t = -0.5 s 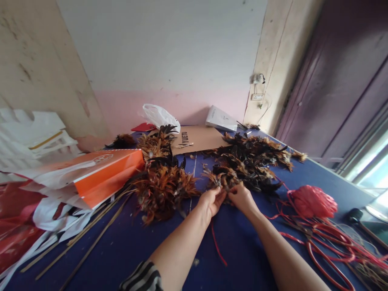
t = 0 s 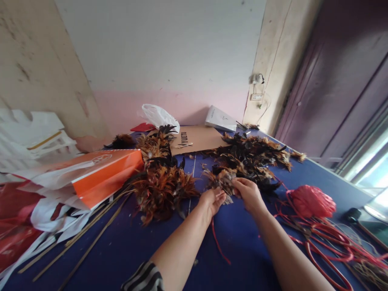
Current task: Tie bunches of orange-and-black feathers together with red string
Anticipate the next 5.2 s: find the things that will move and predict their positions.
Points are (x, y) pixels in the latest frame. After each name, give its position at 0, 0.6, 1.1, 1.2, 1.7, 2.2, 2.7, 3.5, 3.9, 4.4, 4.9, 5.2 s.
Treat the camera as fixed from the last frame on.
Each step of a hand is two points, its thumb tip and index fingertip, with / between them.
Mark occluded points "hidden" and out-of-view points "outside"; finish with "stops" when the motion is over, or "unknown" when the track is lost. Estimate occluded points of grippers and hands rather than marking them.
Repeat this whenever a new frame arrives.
orange-and-black feather bunch: (216, 180) (213, 176) (204, 184) (206, 185) (194, 186) (202, 188) (201, 190) (205, 190) (206, 188) (203, 187) (191, 185) (191, 185)
left hand: (221, 186)/(221, 188) (218, 185)/(218, 185) (210, 197)/(211, 196) (210, 199)/(211, 198) (201, 195)/(204, 196) (205, 200)/(208, 201) (205, 199)/(208, 200) (209, 202)/(213, 207) (210, 203)/(213, 206) (207, 200)/(209, 203) (198, 194)/(201, 194) (199, 196)/(201, 194)
right hand: (233, 181)/(232, 184) (220, 186)/(220, 186) (210, 194)/(211, 196) (210, 196)/(211, 197) (205, 203)/(204, 195) (208, 207)/(211, 205) (207, 208)/(206, 201) (206, 206)/(209, 207) (206, 197)/(208, 204) (208, 197)/(207, 198) (215, 209)/(215, 212) (215, 203)/(216, 206)

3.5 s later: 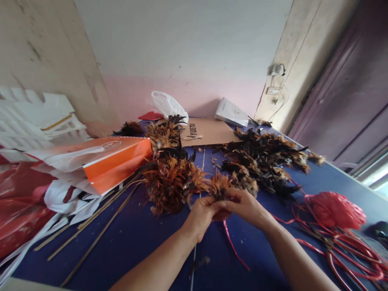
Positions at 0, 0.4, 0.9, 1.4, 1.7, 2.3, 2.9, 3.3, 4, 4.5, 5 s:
orange-and-black feather bunch: (220, 187) (222, 184) (218, 184) (204, 180) (204, 180) (205, 181) (207, 182) (208, 184) (207, 182) (208, 185) (208, 192)
short piece of red string: (231, 242) (231, 242) (231, 242) (232, 236) (232, 234) (235, 220) (224, 229) (222, 230) (231, 213) (224, 202) (223, 224)
left hand: (225, 200)/(228, 205) (226, 201)/(228, 204) (222, 198)/(223, 201) (212, 191)/(214, 191) (212, 192)/(213, 190) (215, 193)/(216, 190) (218, 194)/(219, 192) (218, 195)/(220, 194) (217, 194)/(217, 194) (212, 198)/(211, 204) (206, 205)/(203, 209)
right hand: (221, 204)/(223, 205) (222, 195)/(222, 202) (223, 194)/(220, 195) (227, 207)/(226, 210) (227, 201)/(228, 204) (227, 196)/(227, 201) (222, 197)/(221, 197) (223, 195)/(222, 198) (225, 194)/(226, 199) (278, 172)/(280, 174) (305, 176)/(316, 183)

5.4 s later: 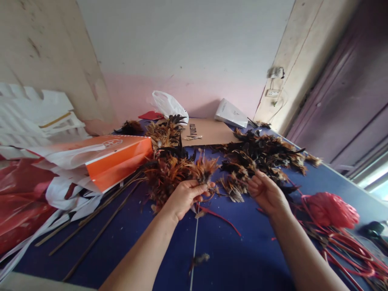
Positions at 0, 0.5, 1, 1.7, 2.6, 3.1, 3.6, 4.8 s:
orange-and-black feather bunch: (204, 171) (217, 185) (223, 191) (250, 217) (228, 193) (245, 207) (229, 187) (226, 181)
left hand: (208, 186)/(212, 184) (220, 198)/(222, 200) (229, 208)/(226, 214) (240, 227)/(236, 237) (226, 201)/(223, 205) (230, 209)/(225, 211) (217, 200)/(216, 204) (218, 194)/(215, 197)
right hand: (259, 174)/(264, 180) (241, 182)/(244, 186) (238, 183)/(239, 187) (233, 194)/(233, 197) (225, 189)/(227, 193) (234, 190)/(235, 191) (214, 198)/(216, 203) (217, 190)/(220, 197)

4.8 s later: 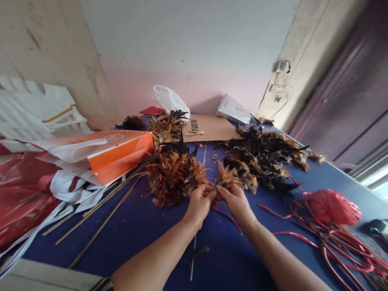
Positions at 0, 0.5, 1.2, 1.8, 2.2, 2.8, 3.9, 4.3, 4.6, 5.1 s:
orange-and-black feather bunch: (227, 177) (235, 175) (224, 184) (220, 185) (215, 188) (217, 186) (218, 179) (214, 179) (216, 181) (222, 182)
left hand: (219, 189)/(216, 192) (222, 198)/(222, 202) (222, 194)/(224, 198) (218, 198)/(223, 198) (218, 198)/(219, 201) (222, 196)/(218, 198) (216, 191)/(212, 189) (215, 191)/(211, 188) (216, 192)/(211, 189) (222, 197)/(219, 194)
right hand: (218, 185)/(221, 192) (228, 181)/(230, 188) (222, 188)/(225, 195) (220, 188)/(222, 185) (222, 187)/(221, 179) (219, 195)/(217, 191) (224, 195)/(224, 197) (216, 199)/(216, 192) (219, 195)/(221, 199) (224, 192)/(216, 191)

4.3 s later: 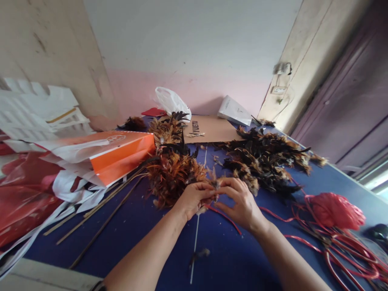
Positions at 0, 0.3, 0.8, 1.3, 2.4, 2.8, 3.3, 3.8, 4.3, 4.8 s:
orange-and-black feather bunch: (215, 180) (217, 183) (223, 183) (223, 185) (220, 205) (220, 207) (219, 192) (220, 188) (178, 155) hidden
left hand: (216, 193)/(212, 190) (217, 193)/(212, 190) (223, 199)/(220, 196) (219, 197)/(221, 192) (212, 196)/(224, 191) (213, 195)/(221, 191) (216, 194)/(218, 195) (217, 188)/(218, 194) (189, 168)/(186, 165) (215, 189)/(222, 186)
right hand: (217, 201)/(216, 194) (220, 197)/(221, 201) (225, 194)/(217, 192) (226, 195)/(220, 190) (221, 199)/(217, 200) (222, 198)/(216, 196) (230, 193)/(226, 193) (229, 189)/(226, 191) (233, 185)/(228, 183) (244, 188)/(245, 191)

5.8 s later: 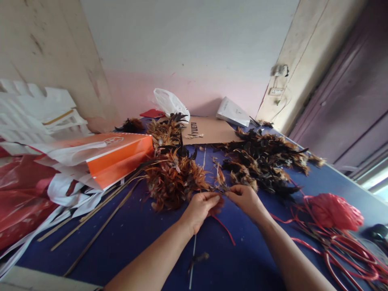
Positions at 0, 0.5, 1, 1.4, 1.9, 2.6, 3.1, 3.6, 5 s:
small orange-and-black feather bunch: (220, 180) (210, 185) (209, 184) (208, 184) (212, 183) (218, 185) (210, 185) (201, 179) (214, 183)
left hand: (221, 196)/(222, 196) (219, 194)/(218, 195) (217, 192)/(216, 193) (216, 192)/(215, 193) (219, 194)/(219, 195) (223, 197)/(224, 200) (218, 193)/(218, 192) (209, 186)/(208, 186) (219, 194)/(220, 195)
right hand: (227, 193)/(227, 197) (221, 197)/(220, 202) (221, 197)/(219, 200) (221, 198)/(220, 203) (218, 198)/(220, 204) (222, 191)/(223, 193) (223, 191)/(221, 192) (224, 194)/(225, 199) (221, 193)/(222, 194)

